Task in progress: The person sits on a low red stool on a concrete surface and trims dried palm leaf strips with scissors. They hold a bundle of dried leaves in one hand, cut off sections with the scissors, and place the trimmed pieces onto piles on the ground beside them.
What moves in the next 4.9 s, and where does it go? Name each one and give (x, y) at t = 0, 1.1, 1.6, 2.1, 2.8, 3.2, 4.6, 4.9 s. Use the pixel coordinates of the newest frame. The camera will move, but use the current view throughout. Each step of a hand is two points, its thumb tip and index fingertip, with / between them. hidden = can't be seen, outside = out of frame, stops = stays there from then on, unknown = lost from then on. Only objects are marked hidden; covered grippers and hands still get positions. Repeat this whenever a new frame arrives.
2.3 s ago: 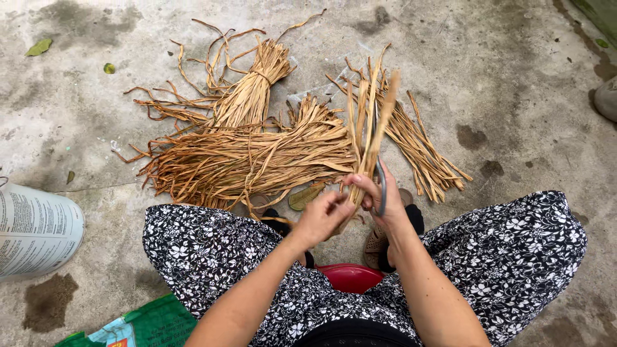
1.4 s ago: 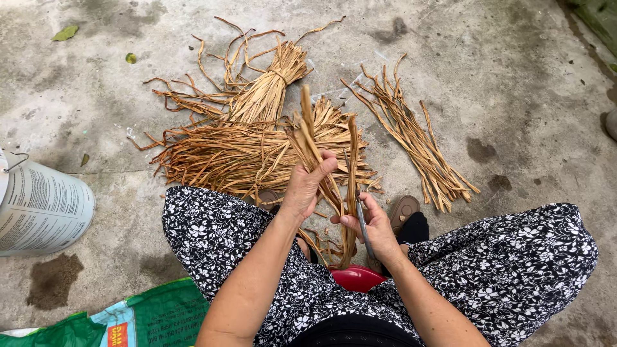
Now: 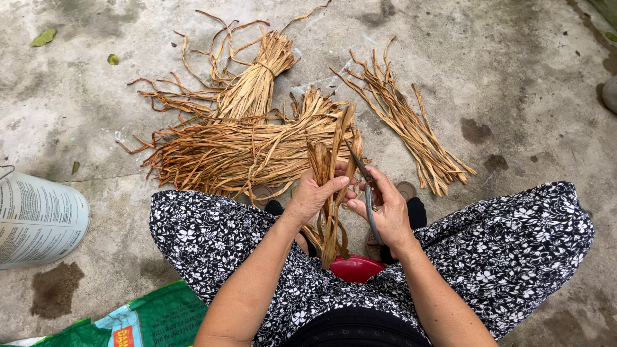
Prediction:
metal scissors: (367, 183) (366, 181) (365, 184) (362, 178) (408, 171) (421, 165) (373, 183) (375, 178)
handful of dried leaf strips: (331, 185) (329, 183) (330, 188) (331, 188) (339, 197) (349, 203) (312, 187) (313, 188)
left hand: (344, 178)/(349, 167) (344, 177)/(337, 162) (342, 178)/(348, 171) (343, 179)/(347, 172) (355, 192)/(357, 189) (367, 207)/(364, 197) (335, 177)/(333, 171) (332, 173)/(333, 167)
right hand: (348, 204)/(368, 167) (349, 201)/(358, 171) (343, 204)/(365, 167) (347, 201)/(364, 171) (374, 185)/(392, 165) (386, 176)/(404, 156) (356, 201)/(361, 177) (362, 197)/(365, 183)

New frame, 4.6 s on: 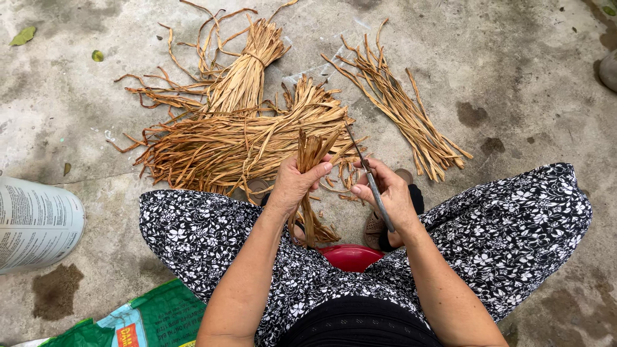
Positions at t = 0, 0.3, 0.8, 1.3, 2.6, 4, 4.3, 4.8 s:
metal scissors: (368, 172) (371, 166) (379, 163) (395, 158) (359, 175) (370, 173) (352, 180) (356, 176)
handful of dried leaf strips: (308, 178) (308, 179) (337, 181) (334, 187) (329, 182) stops
left hand: (330, 167)/(328, 161) (327, 163)/(328, 157) (351, 181)/(336, 147) (353, 178)/(351, 168) (339, 166)/(343, 162) (341, 171)/(345, 168) (337, 166)/(338, 161) (337, 165)/(341, 164)
right hand: (352, 190)/(357, 165) (358, 186)/(361, 172) (348, 182)/(365, 158) (367, 172)/(377, 153) (341, 190)/(348, 174) (346, 183)/(359, 161) (331, 199)/(347, 167) (340, 193)/(346, 177)

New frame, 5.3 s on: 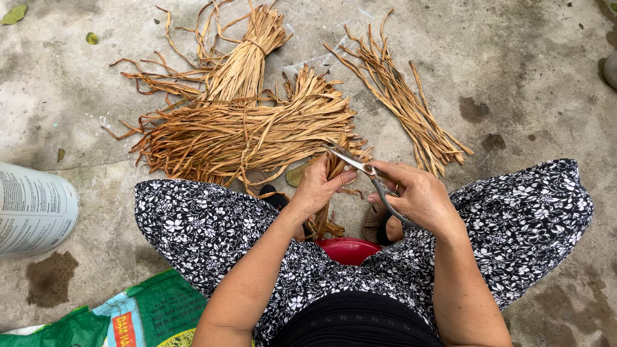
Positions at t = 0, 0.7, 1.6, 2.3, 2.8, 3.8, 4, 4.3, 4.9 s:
metal scissors: (369, 171) (361, 173) (398, 166) (344, 227) (357, 214) (385, 171) (376, 178) (375, 181) (385, 184)
handful of dried leaf strips: (329, 183) (331, 185) (384, 185) (297, 164) (281, 161) (293, 167) (294, 170) (296, 181) (295, 182)
left hand: (355, 174)/(347, 162) (350, 167)/(352, 162) (335, 147)/(356, 149) (253, 102)/(265, 92) (258, 102)/(265, 92) (315, 143)/(322, 135) (316, 152)/(324, 148) (328, 173)/(336, 172) (328, 171)/(335, 168)
right hand: (374, 205)/(377, 169) (358, 201)/(363, 163) (364, 194)/(380, 164) (357, 243)/(341, 225) (368, 228)/(354, 205) (375, 195)/(376, 173) (367, 203)/(368, 175) (366, 210)/(365, 176) (368, 209)/(373, 185)

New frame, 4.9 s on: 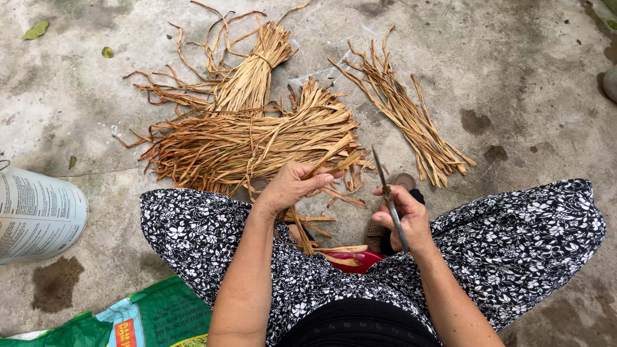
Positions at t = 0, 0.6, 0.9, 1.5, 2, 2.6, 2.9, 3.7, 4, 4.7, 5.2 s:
metal scissors: (388, 193) (358, 202) (380, 199) (376, 188) (315, 190) (432, 127) (437, 149) (415, 143) (402, 142) (383, 173) (382, 168)
handful of dried leaf strips: (299, 191) (309, 205) (309, 198) (285, 177) (276, 155) (404, 85) (400, 120) hidden hidden hidden hidden
handful of dried leaf strips: hidden hidden hidden hidden hidden hidden hidden (271, 146) (276, 115) (365, 173) (358, 169)
left hand: (331, 180)/(338, 177) (338, 189)/(340, 183) (340, 183)/(342, 169) (286, 159)/(303, 139) (237, 88)/(261, 95) (352, 7)/(343, 16) (301, 112)/(295, 107) (280, 144)/(272, 143) (289, 112)/(286, 121) (351, 192)/(354, 179) (341, 182)/(355, 156)
right hand: (371, 217)/(376, 194) (349, 229)/(362, 197) (365, 213)/(369, 195) (356, 208)/(362, 184) (309, 208)/(311, 187) (414, 134)/(427, 118) (426, 155)/(439, 147) (401, 146)/(415, 140) (388, 135)/(395, 134) (370, 170)/(373, 171) (360, 188)/(366, 171)

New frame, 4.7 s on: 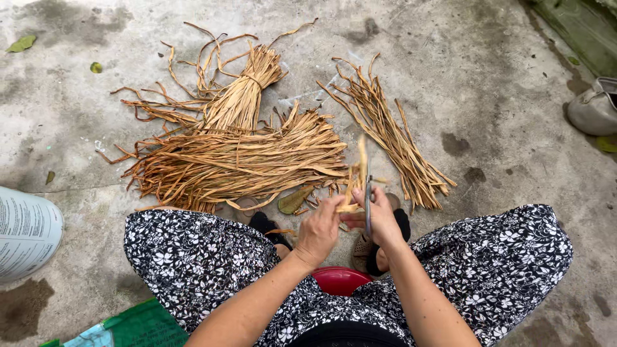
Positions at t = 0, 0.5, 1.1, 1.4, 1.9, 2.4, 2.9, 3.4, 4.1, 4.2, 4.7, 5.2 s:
metal scissors: (368, 193) (368, 188) (373, 186) (382, 184) (381, 186) (342, 202) (340, 201) (346, 199) (366, 185) (371, 182) (369, 181) (367, 184)
handful of dried leaf strips: (351, 193) (344, 189) (313, 193) (329, 208) (323, 204) (303, 197) (307, 200) (311, 201) (332, 201) (336, 201) (340, 203) (312, 198)
left hand: (338, 212)/(341, 198) (328, 202)/(342, 177) (320, 181)/(329, 172) (345, 206)/(348, 207) (342, 204)/(345, 198) (315, 184)/(316, 174) (322, 187)/(321, 182) (326, 189)/(328, 183) (346, 205)/(335, 188) (348, 212)/(340, 191) (353, 212)/(350, 194) (328, 191)/(324, 186)
right hand: (356, 190)/(359, 191) (346, 208)/(352, 191) (351, 201)/(358, 183) (356, 200)/(367, 179) (354, 199)/(364, 176) (323, 225)/(342, 189) (323, 224)/(341, 185) (331, 214)/(342, 191) (343, 202)/(356, 182) (347, 197)/(360, 179) (346, 197)/(360, 177) (348, 203)/(358, 179)

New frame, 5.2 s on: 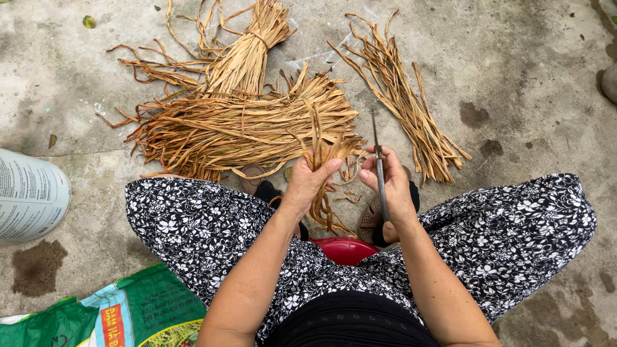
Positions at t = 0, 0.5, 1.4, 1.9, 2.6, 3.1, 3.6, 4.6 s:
metal scissors: (379, 155) (361, 170) (377, 155) (388, 153) (362, 169) (373, 157) (385, 153) (379, 156)
handful of dried leaf strips: (321, 169) (308, 169) (346, 176) (335, 180) (310, 169) (330, 167) (348, 168) (321, 167)
left hand: (338, 161)/(334, 156) (331, 162)/(327, 151) (364, 190)/(356, 157) (356, 180)/(353, 168) (332, 161)/(330, 156) (342, 168)/(333, 147) (354, 180)/(345, 140) (337, 162)/(337, 155)
right hand: (358, 174)/(370, 150) (350, 193)/(352, 168) (354, 169)/(365, 150) (363, 167)/(374, 148) (349, 188)/(352, 169) (348, 177)/(359, 155) (358, 169)/(373, 148) (359, 173)/(366, 153)

